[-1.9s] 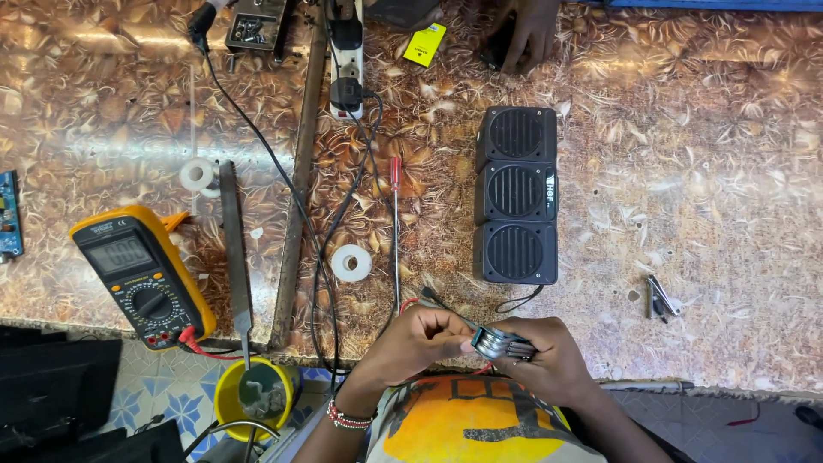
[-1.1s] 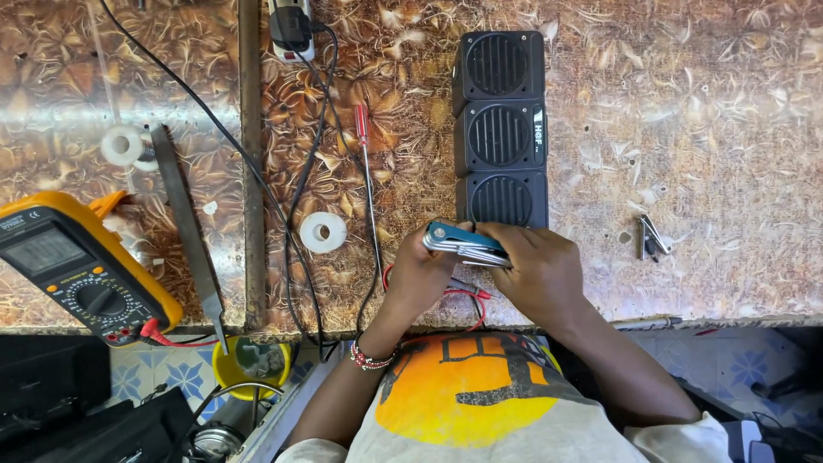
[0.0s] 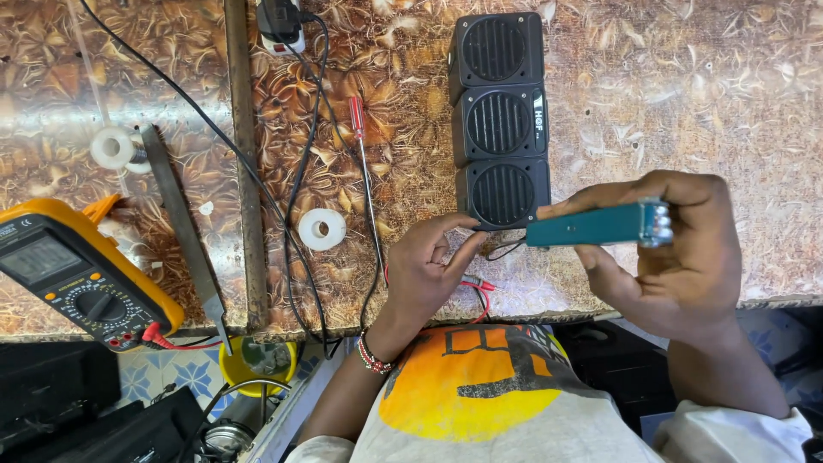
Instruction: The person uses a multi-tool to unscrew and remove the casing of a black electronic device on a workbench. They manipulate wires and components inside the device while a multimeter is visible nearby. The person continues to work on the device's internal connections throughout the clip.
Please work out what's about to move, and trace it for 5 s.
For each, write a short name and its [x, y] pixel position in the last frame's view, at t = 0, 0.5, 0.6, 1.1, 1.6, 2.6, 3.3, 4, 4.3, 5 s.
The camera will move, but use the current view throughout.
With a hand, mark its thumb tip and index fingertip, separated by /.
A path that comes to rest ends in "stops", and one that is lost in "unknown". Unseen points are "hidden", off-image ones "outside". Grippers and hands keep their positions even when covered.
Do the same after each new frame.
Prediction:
teal folding multi-tool: [597, 225] [544, 206] [544, 205] [539, 216] [514, 227] [517, 223] [513, 227] [513, 238] [520, 217] [513, 232]
left hand: [483, 237]/[474, 220] [487, 236]/[479, 215] [487, 236]/[479, 215] [489, 236]/[481, 215] [488, 239]/[482, 216] [482, 230]/[498, 219] [476, 232]/[489, 209] [482, 235]/[486, 222] [485, 235]/[489, 223] [480, 231]/[490, 211]
right hand: [584, 249]/[624, 197] [530, 228]/[559, 170] [532, 227]/[561, 171] [526, 237]/[540, 188] [490, 261]/[536, 215] [641, 237]/[519, 236] [570, 247]/[557, 216] [514, 276]/[587, 233] [584, 235]/[490, 233] [564, 271]/[550, 224]

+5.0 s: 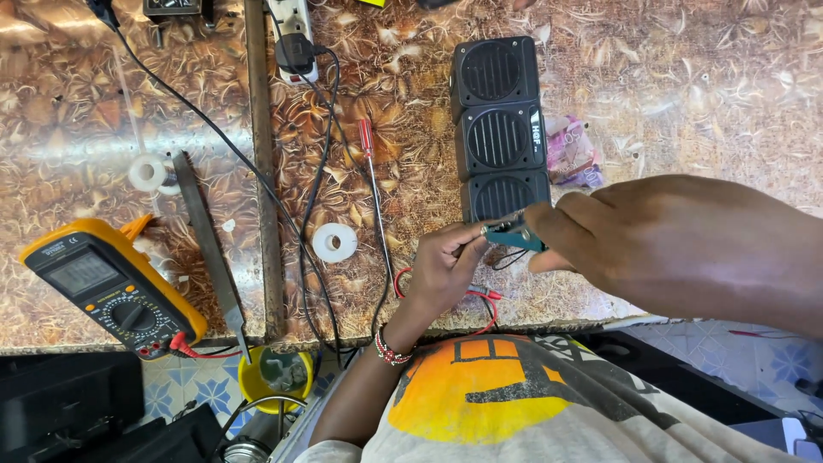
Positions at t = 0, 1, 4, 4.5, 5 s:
teal folding multi-tool: [514, 235] [505, 230] hidden hidden outside
right hand: [565, 270]/[549, 226] [563, 244]/[543, 226] unknown

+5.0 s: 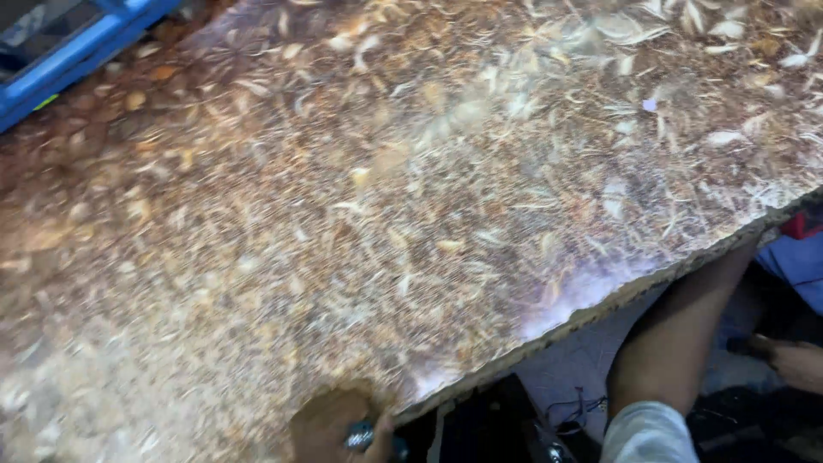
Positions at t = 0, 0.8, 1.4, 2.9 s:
teal folding multi-tool: [363, 437] outside outside outside
left hand: [388, 410]/[372, 435] outside outside outside
right hand: [807, 168]/[813, 180] outside outside outside

